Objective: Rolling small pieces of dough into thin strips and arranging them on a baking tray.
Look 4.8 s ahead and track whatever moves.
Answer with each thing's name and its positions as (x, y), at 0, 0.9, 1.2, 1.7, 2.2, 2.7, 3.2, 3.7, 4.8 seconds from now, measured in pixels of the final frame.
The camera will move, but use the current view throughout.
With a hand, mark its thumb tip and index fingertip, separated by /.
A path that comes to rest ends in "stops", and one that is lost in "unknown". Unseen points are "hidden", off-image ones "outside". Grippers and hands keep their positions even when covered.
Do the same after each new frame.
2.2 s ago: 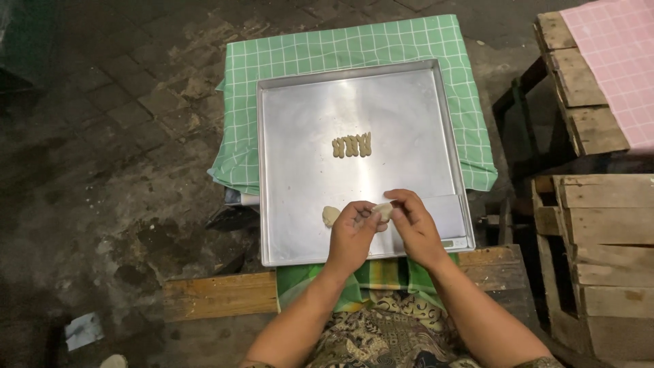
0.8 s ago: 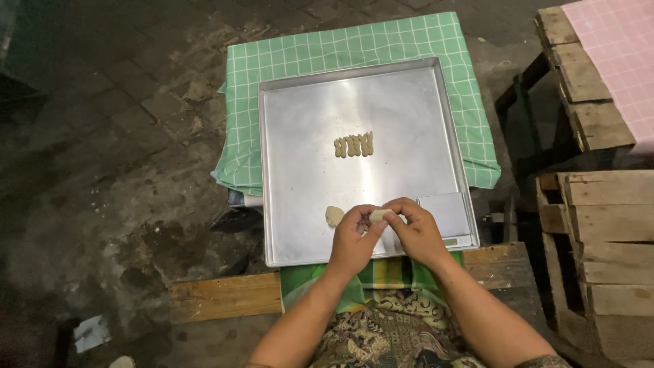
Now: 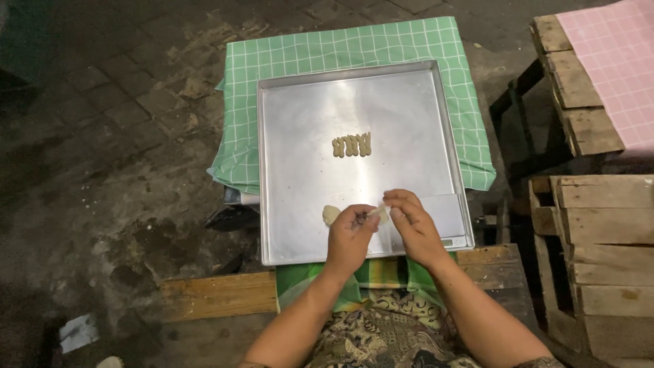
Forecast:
left hand: (375, 216)/(373, 212) (366, 213)/(364, 208) (372, 214)/(372, 209) (372, 215)/(371, 211) (374, 219)/(370, 210) (376, 218)/(376, 214) (381, 223)/(374, 205) (384, 235)/(369, 203) (370, 223)/(373, 217)
right hand: (393, 208)/(383, 206) (379, 215)/(377, 197) (388, 213)/(381, 192) (382, 218)/(382, 209) (380, 214)/(378, 213) (385, 212)/(381, 213) (387, 219)/(384, 213) (395, 212)/(379, 213) (389, 209)/(375, 212)

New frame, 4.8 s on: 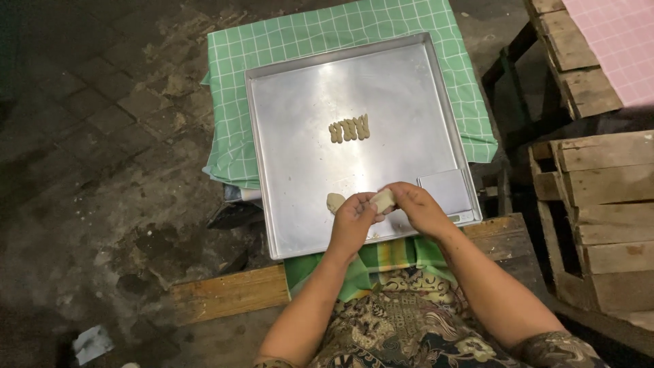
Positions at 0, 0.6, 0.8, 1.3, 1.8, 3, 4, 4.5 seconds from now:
small piece of pale dough: (382, 200) (387, 201) (385, 204) (377, 206) (386, 209) (384, 200) (392, 203) (396, 209)
left hand: (375, 204)/(377, 198) (378, 200)/(377, 201) (377, 199)/(380, 204) (372, 200)/(372, 198) (377, 206)/(380, 201) (381, 202)/(378, 194) (382, 209)/(381, 191) (396, 210)/(389, 225)
right hand: (393, 188)/(379, 193) (384, 199)/(381, 194) (389, 193)/(386, 193) (377, 206)/(375, 191) (391, 207)/(387, 201) (389, 199)/(391, 193) (389, 205)/(390, 194) (398, 210)/(393, 202)

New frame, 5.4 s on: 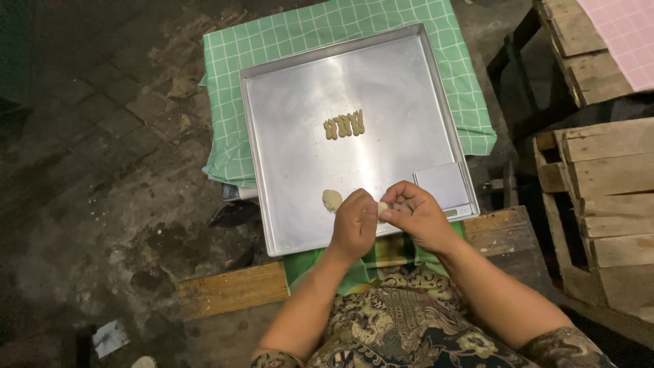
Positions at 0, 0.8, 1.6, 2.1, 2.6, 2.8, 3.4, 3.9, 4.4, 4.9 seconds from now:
small piece of pale dough: (382, 209) (381, 209) (369, 203) (386, 202) (378, 200) (378, 203) (372, 204) (378, 207) (378, 203) (376, 208)
left hand: (371, 199)/(373, 222) (368, 196)/(369, 220) (369, 198)/(371, 218) (373, 194)/(378, 216) (367, 195)/(371, 215) (369, 199)/(365, 214) (358, 198)/(364, 216) (364, 205)/(370, 214) stops
right hand: (381, 213)/(385, 198) (380, 210)/(377, 195) (374, 202)/(371, 187) (383, 207)/(386, 188) (383, 202)/(381, 190) (380, 201)/(376, 189) (376, 209)/(381, 193) (385, 206)/(381, 197) (387, 200)/(384, 190) (381, 201)/(377, 193)

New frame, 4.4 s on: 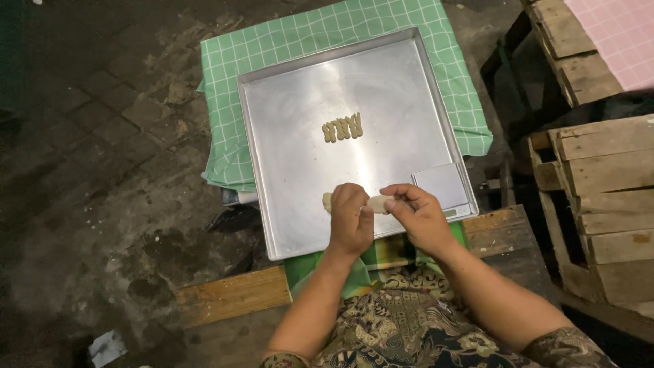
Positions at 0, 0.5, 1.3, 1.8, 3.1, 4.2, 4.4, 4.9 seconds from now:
left hand: (365, 206)/(367, 216) (368, 202)/(368, 219) (371, 210)/(378, 220) (363, 203)/(370, 218) (376, 205)/(368, 217) (370, 202)/(368, 197) (365, 201)/(363, 198) (370, 208)/(367, 203)
right hand: (388, 201)/(385, 191) (383, 202)/(378, 194) (382, 204)/(378, 197) (382, 204)/(379, 196) (377, 198)/(371, 197) (377, 199)/(376, 197) (371, 202)/(369, 187) (378, 211)/(376, 207)

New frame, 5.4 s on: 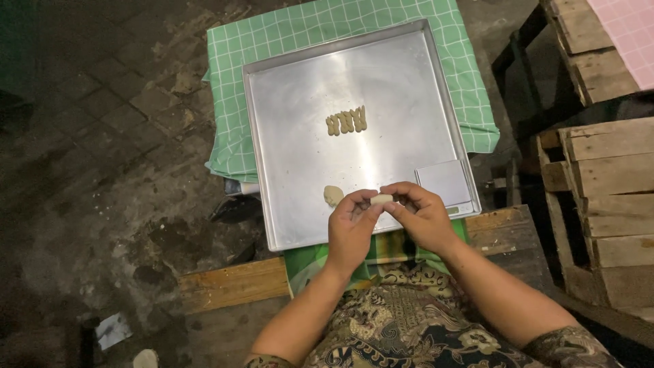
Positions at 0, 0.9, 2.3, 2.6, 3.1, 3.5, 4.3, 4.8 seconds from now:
small piece of pale dough: (381, 199) (380, 186) (373, 188) (381, 193) (379, 195) (377, 205) (384, 208) (370, 212)
left hand: (380, 204)/(376, 195) (373, 190)/(374, 180) (368, 194)/(366, 187) (376, 202)/(368, 193) (371, 201)/(373, 207) (367, 205)/(369, 219) (378, 205)/(370, 222) (370, 209)/(362, 224)
right hand: (381, 204)/(381, 190) (384, 188)/(386, 180) (416, 191)/(427, 164) (378, 193)/(377, 187) (382, 195)/(383, 185) (378, 206)/(379, 195) (389, 206)/(382, 204) (374, 214)/(365, 206)

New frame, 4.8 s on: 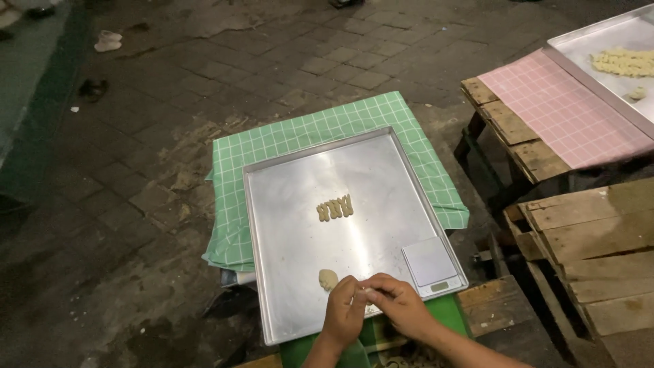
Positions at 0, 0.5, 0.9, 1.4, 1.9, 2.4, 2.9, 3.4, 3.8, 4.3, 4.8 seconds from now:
small piece of pale dough: (364, 291) (359, 291) (364, 292) (379, 288) (369, 295) (363, 294) (366, 286) (374, 277) (373, 259) (369, 262) (381, 260)
left hand: (363, 288)/(358, 304) (349, 287)/(351, 303) (354, 285)/(358, 300) (372, 283)/(370, 298) (359, 294)/(358, 304) (351, 291)/(354, 304) (365, 285)/(363, 276) (375, 280)/(377, 279) (371, 268)/(369, 260) (372, 266)/(365, 260) (381, 267)/(375, 259)
right hand: (369, 293)/(359, 285) (361, 289)/(355, 277) (368, 293)/(361, 270) (378, 289)/(376, 284) (370, 291)/(370, 293) (359, 293)/(368, 300) (367, 285)/(370, 288) (379, 270)/(370, 279) (376, 257)/(370, 260) (384, 258)/(374, 237) (387, 256)/(386, 256)

